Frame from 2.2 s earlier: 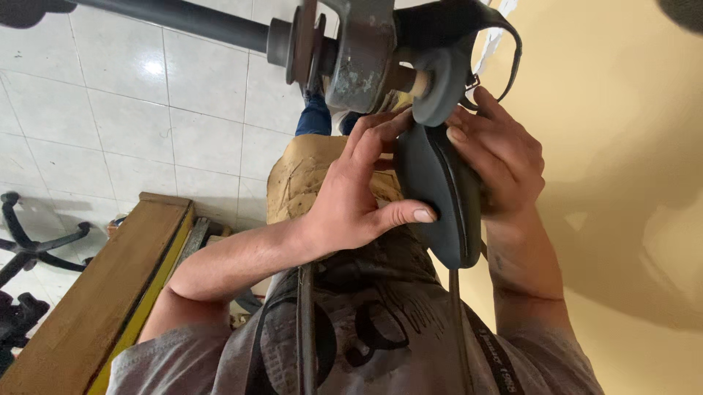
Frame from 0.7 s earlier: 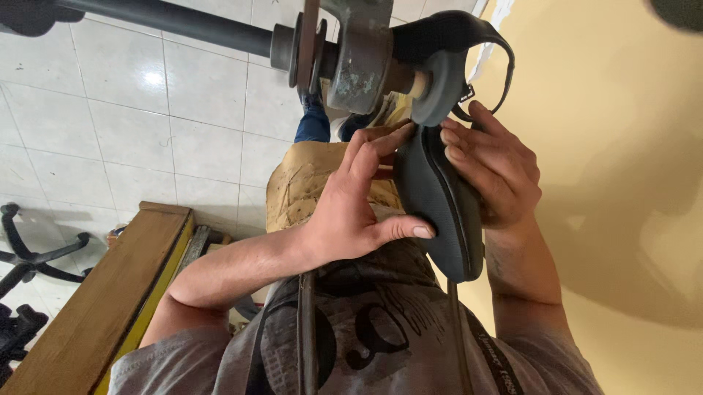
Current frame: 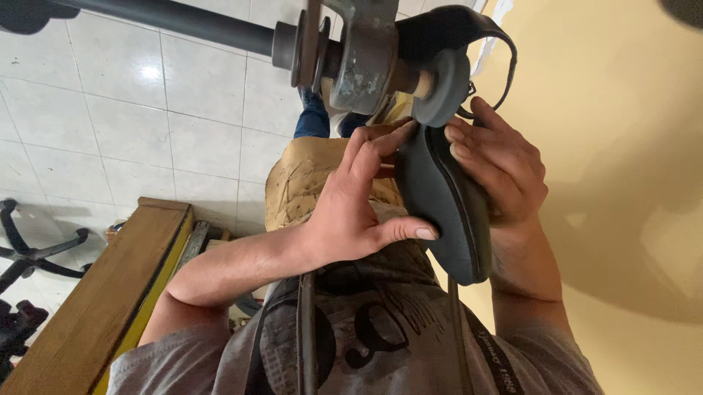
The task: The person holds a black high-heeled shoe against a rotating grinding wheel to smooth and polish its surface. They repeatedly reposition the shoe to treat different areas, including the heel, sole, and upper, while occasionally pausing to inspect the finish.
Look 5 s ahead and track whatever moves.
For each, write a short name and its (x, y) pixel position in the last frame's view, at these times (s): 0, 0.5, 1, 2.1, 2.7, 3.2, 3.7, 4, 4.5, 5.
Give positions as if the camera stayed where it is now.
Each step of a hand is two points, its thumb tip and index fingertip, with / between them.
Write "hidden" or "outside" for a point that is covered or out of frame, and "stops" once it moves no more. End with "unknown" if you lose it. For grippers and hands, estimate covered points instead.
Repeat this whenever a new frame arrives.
black high-heeled shoe: (439, 148) (441, 148) (440, 147) (514, 173) (530, 249) (508, 251) (487, 229) (469, 228) (446, 227) (424, 227)
left hand: (428, 235)/(408, 126) (431, 230)/(409, 122) (428, 221)/(405, 120) (442, 290)/(467, 195) (441, 329)/(477, 276) (430, 298)/(448, 278) (444, 244)/(442, 226) (429, 212)/(433, 199) (376, 260)/(398, 241) (394, 250)/(389, 237)
right hand: (456, 165)/(459, 147) (459, 162)/(459, 140) (455, 153)/(454, 131) (483, 240)/(472, 244) (480, 295)/(467, 292) (464, 295)/(447, 293) (440, 281)/(419, 289) (439, 281)/(404, 302) (448, 250)/(400, 282) (415, 262)/(381, 284)

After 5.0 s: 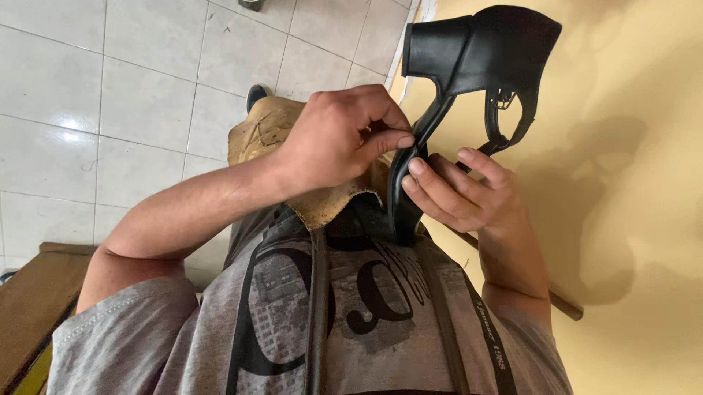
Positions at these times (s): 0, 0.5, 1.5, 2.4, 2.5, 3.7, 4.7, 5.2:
black high-heeled shoe: (439, 110) (416, 119) (403, 122) (411, 110) (423, 104) (415, 108) (382, 87) (406, 80)
left hand: (413, 138)/(405, 131) (372, 136)/(372, 125) (366, 167)/(378, 158) (364, 232)/(379, 230) (369, 203)/(400, 197) (368, 155)/(388, 110) (361, 141)/(349, 99) (386, 117)/(383, 91)
right hand: (426, 161)/(402, 177) (411, 192)/(396, 184) (420, 172)/(389, 178) (423, 154)/(403, 154) (430, 153)/(412, 149) (467, 82)/(437, 97) (382, 116)/(389, 92) (408, 100)/(414, 81)

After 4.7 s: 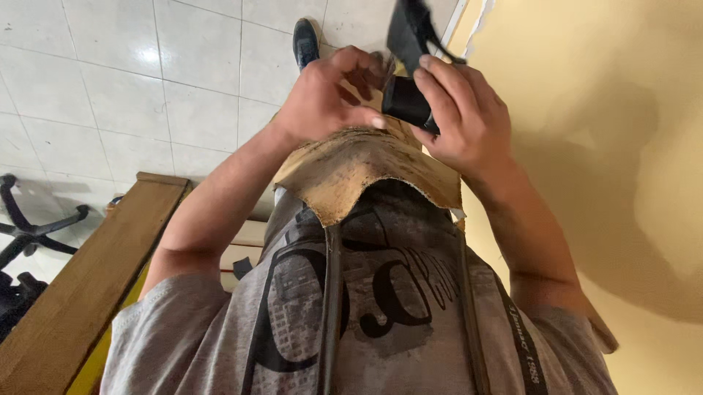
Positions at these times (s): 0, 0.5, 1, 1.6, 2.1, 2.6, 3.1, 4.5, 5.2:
black high-heeled shoe: (413, 60) (438, 61) (452, 66) (458, 51) (458, 50) (454, 54) stops
left hand: (382, 130)/(376, 73) (408, 109)/(411, 70) (422, 105)/(425, 55) (426, 104)/(424, 55) (426, 96)/(424, 54) (427, 91)/(424, 50) (426, 83)/(424, 43) (427, 101)/(425, 51) (424, 83)/(423, 40)
right hand: (412, 97)/(420, 69) (437, 88)/(447, 64) (464, 78)/(466, 55) (460, 72)/(479, 45) (466, 64)/(480, 37) (460, 66)/(477, 35) (457, 51)/(477, 28) (464, 74)/(482, 40) (456, 53)/(477, 23)

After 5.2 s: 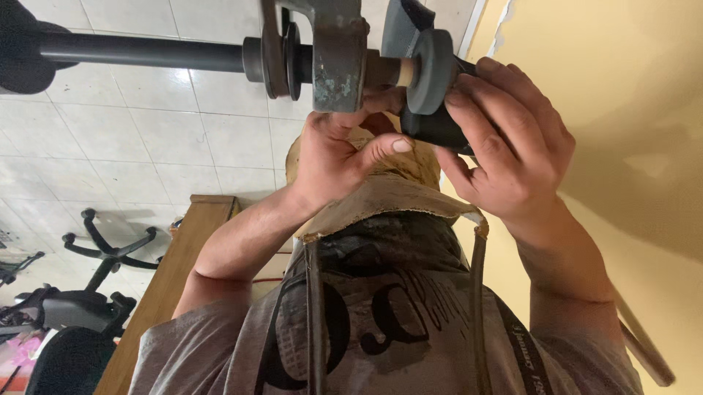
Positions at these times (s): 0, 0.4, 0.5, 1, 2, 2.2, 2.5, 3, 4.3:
left hand: (408, 145)/(402, 98) (408, 134)/(399, 103) (408, 132)/(396, 104) (407, 128)/(397, 100) (408, 144)/(400, 110) (408, 136)/(398, 105) (406, 132)/(397, 108) (406, 166)/(403, 117) (404, 169)/(404, 115)
right hand: (435, 117)/(451, 89) (437, 108)/(448, 85) (439, 107)/(448, 84) (433, 113)/(445, 82) (436, 124)/(449, 93) (434, 123)/(445, 87) (429, 119)/(445, 85) (430, 162)/(449, 124) (435, 156)/(443, 132)

